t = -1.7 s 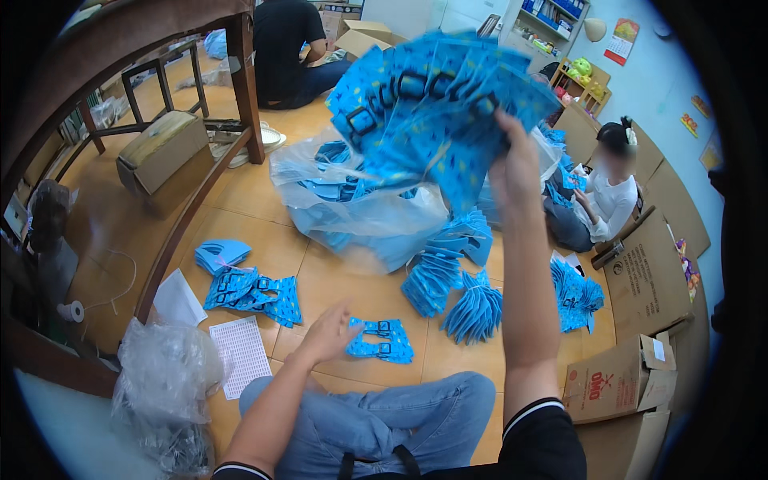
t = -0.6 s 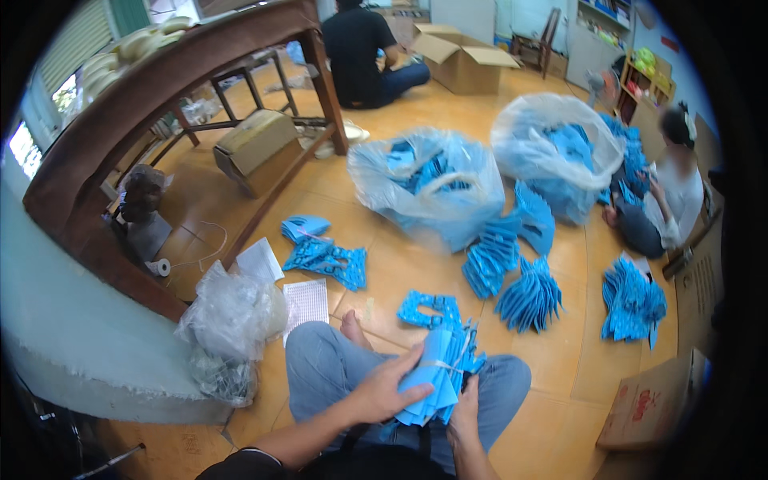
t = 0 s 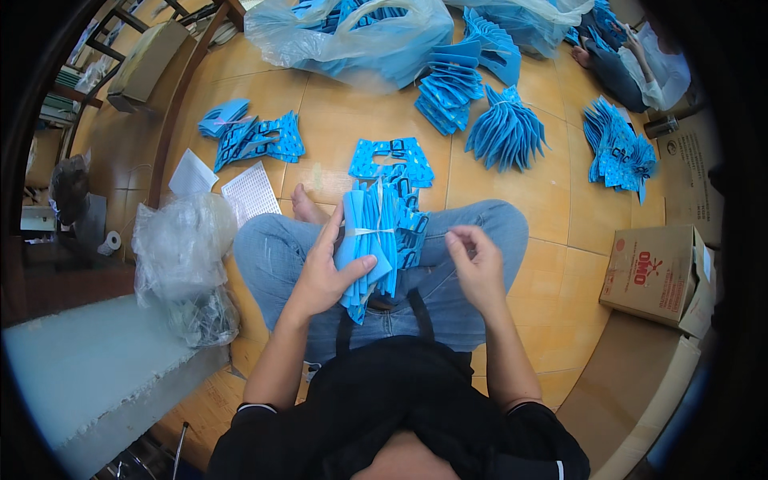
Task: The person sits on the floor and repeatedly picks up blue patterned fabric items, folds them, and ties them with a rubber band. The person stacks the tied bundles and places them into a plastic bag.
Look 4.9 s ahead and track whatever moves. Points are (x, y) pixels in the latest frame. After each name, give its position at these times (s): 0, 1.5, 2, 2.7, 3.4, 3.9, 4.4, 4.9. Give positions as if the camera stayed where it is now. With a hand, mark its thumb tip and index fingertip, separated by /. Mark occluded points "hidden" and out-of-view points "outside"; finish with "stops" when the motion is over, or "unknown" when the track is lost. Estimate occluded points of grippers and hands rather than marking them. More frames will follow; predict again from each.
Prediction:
tied bundle of blue patterned fabric pieces: (379, 244) (389, 254) (394, 252) (401, 253) (407, 251) stops
left hand: (374, 260)/(345, 203) (394, 257)/(392, 246) (402, 254)/(396, 247) (411, 255)/(407, 250) (417, 250)/(413, 242) (417, 251)/(415, 242) (419, 251)/(419, 244) (417, 248)/(413, 242)
right hand: (448, 235)/(450, 231) (414, 258)/(414, 246) (410, 265)/(420, 254) (441, 252)/(450, 241) (433, 247)/(439, 237) stops

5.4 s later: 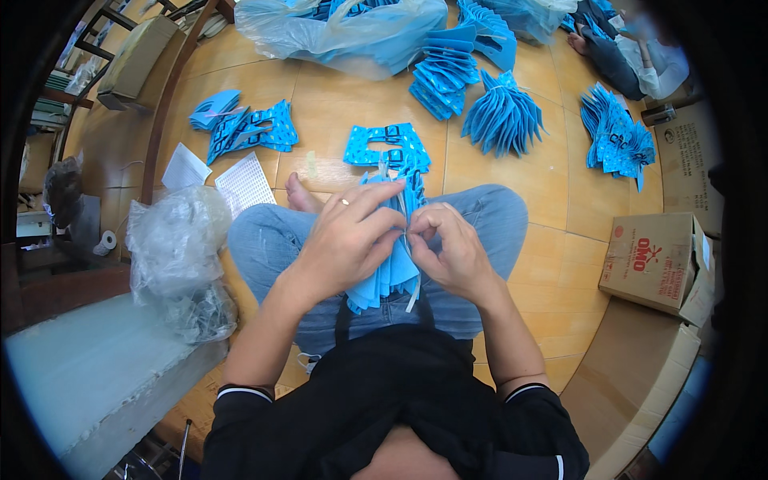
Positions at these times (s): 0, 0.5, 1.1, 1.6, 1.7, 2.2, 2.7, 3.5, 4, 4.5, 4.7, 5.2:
tied bundle of blue patterned fabric pieces: (389, 240) (386, 237) (399, 238) (400, 236) (400, 236) (403, 237) (404, 236) (402, 234) (408, 235) (411, 237) (411, 237) (404, 236)
left hand: (392, 236)/(392, 230) (393, 236)/(389, 228) (406, 236)/(405, 227) stops
right hand: (413, 237)/(420, 228) (409, 240)/(417, 226) (426, 236)/(438, 227) (430, 235)/(438, 227) (429, 237)/(438, 228) (432, 237)/(437, 224) (433, 234)/(438, 219) (425, 233)/(435, 216) (434, 232)/(447, 222) (438, 236)/(445, 224) (436, 236)/(445, 222) (424, 235)/(439, 223)

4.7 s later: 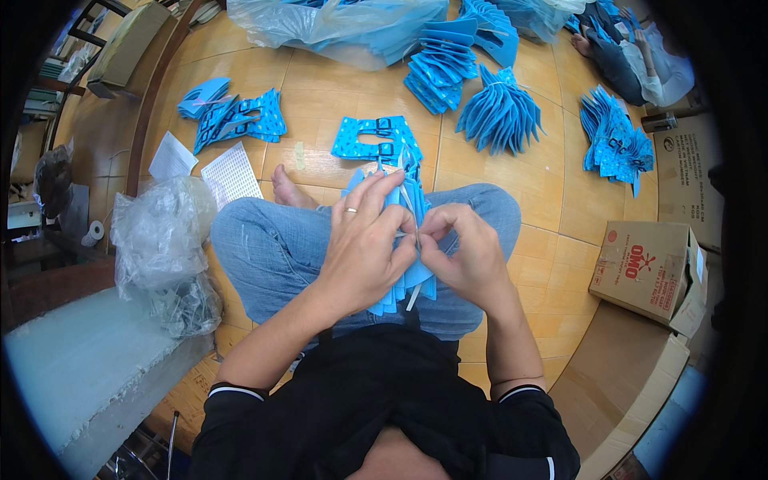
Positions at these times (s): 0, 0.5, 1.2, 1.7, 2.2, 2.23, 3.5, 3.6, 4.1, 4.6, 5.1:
tied bundle of blue patterned fabric pieces: (397, 239) (390, 237) (383, 234) (388, 236) (387, 232) (387, 232) (358, 233) (358, 233) (352, 234) (349, 233) (341, 240)
left hand: (407, 238)/(404, 229) (397, 237)/(392, 230) (383, 231)/(376, 225) (396, 238)/(391, 229) (392, 233)/(387, 225) (390, 232)/(385, 225) (346, 231)/(351, 228) (345, 231)/(349, 227) (341, 229)/(344, 222) (338, 233)/(337, 227) (326, 245)/(322, 236)
right hand: (424, 239)/(433, 225) (411, 237)/(428, 226) (405, 235)/(424, 225) (411, 237)/(423, 226) (409, 231)/(416, 219) (407, 231)/(413, 219) (369, 237)/(371, 232) (368, 237)/(370, 232) (361, 235)/(364, 231) (356, 240)/(358, 237) (342, 247)/(351, 238)

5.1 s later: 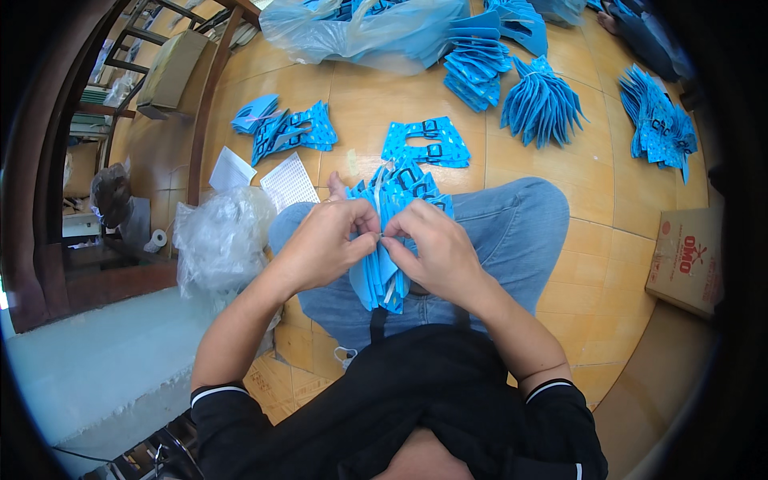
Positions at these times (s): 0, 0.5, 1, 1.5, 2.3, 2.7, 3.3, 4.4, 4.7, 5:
tied bundle of blue patterned fabric pieces: (388, 236) (390, 234) (388, 235) (389, 234) (389, 234) (390, 234) (393, 234) (403, 239) (408, 234) (409, 233)
left hand: (373, 241)/(370, 234) (377, 241)/(372, 232) (378, 240)/(373, 231) (379, 237)/(379, 228) (382, 235)/(378, 227) (380, 235)/(378, 225) (387, 236)/(383, 226) (410, 240)/(405, 229) stops
right hand: (389, 243)/(397, 234) (394, 239)/(394, 228) (399, 239)/(400, 233) (396, 237)/(399, 234) (396, 234)/(401, 234) (395, 236)/(399, 235) (401, 231)/(403, 228) (420, 235)/(419, 238) (432, 249)/(431, 241) (429, 237)/(428, 228)

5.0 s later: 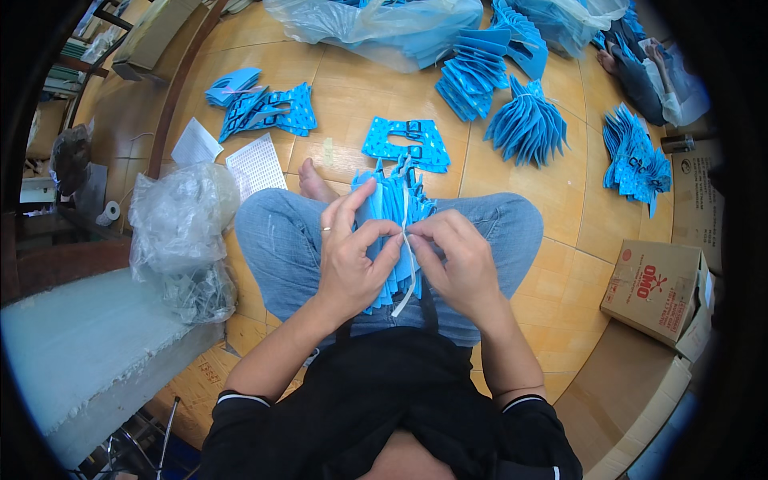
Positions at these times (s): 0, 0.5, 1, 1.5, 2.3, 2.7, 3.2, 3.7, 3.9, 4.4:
left hand: (395, 240)/(393, 231) (394, 242)/(391, 233) (396, 246)/(394, 236) (407, 249)/(407, 237) (410, 243)/(407, 235) (409, 241)/(405, 235) (404, 236)/(403, 231) stops
right hand: (415, 242)/(416, 233) (416, 244)/(414, 230) (414, 244)/(423, 235) (424, 252)/(430, 235) (424, 239)/(434, 234) (419, 236)/(435, 231) (417, 235)/(433, 231) (420, 235)/(438, 234) (420, 236)/(434, 233) (416, 231)/(429, 230)

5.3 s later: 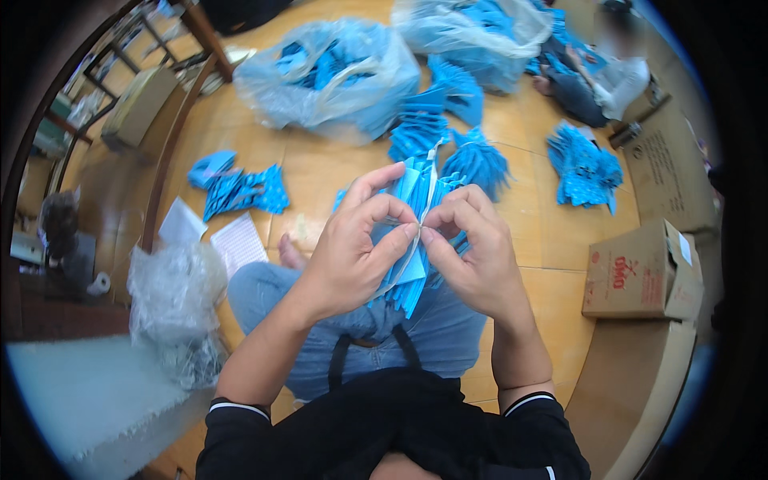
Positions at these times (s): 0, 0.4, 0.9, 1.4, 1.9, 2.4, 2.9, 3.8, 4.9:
tied bundle of blue patterned fabric pieces: (408, 234) (495, 321) (492, 312) (491, 307) (491, 303) (489, 303) (487, 301) (480, 303) (480, 302)
left hand: (415, 232)/(409, 231) (518, 287)/(513, 285) (511, 288)/(509, 283) (505, 287)/(503, 279) (494, 291)/(494, 283) (485, 288)/(483, 282) (481, 287)/(479, 282) (477, 292)/(475, 285) (473, 292)/(470, 287)
right hand: (430, 235)/(432, 225) (526, 295)/(523, 296) (518, 299)/(518, 294) (508, 300)/(514, 294) (502, 294)/(507, 289) (506, 293)/(506, 281) (505, 290)/(510, 275) (491, 298)/(494, 289) (491, 298)/(493, 288)

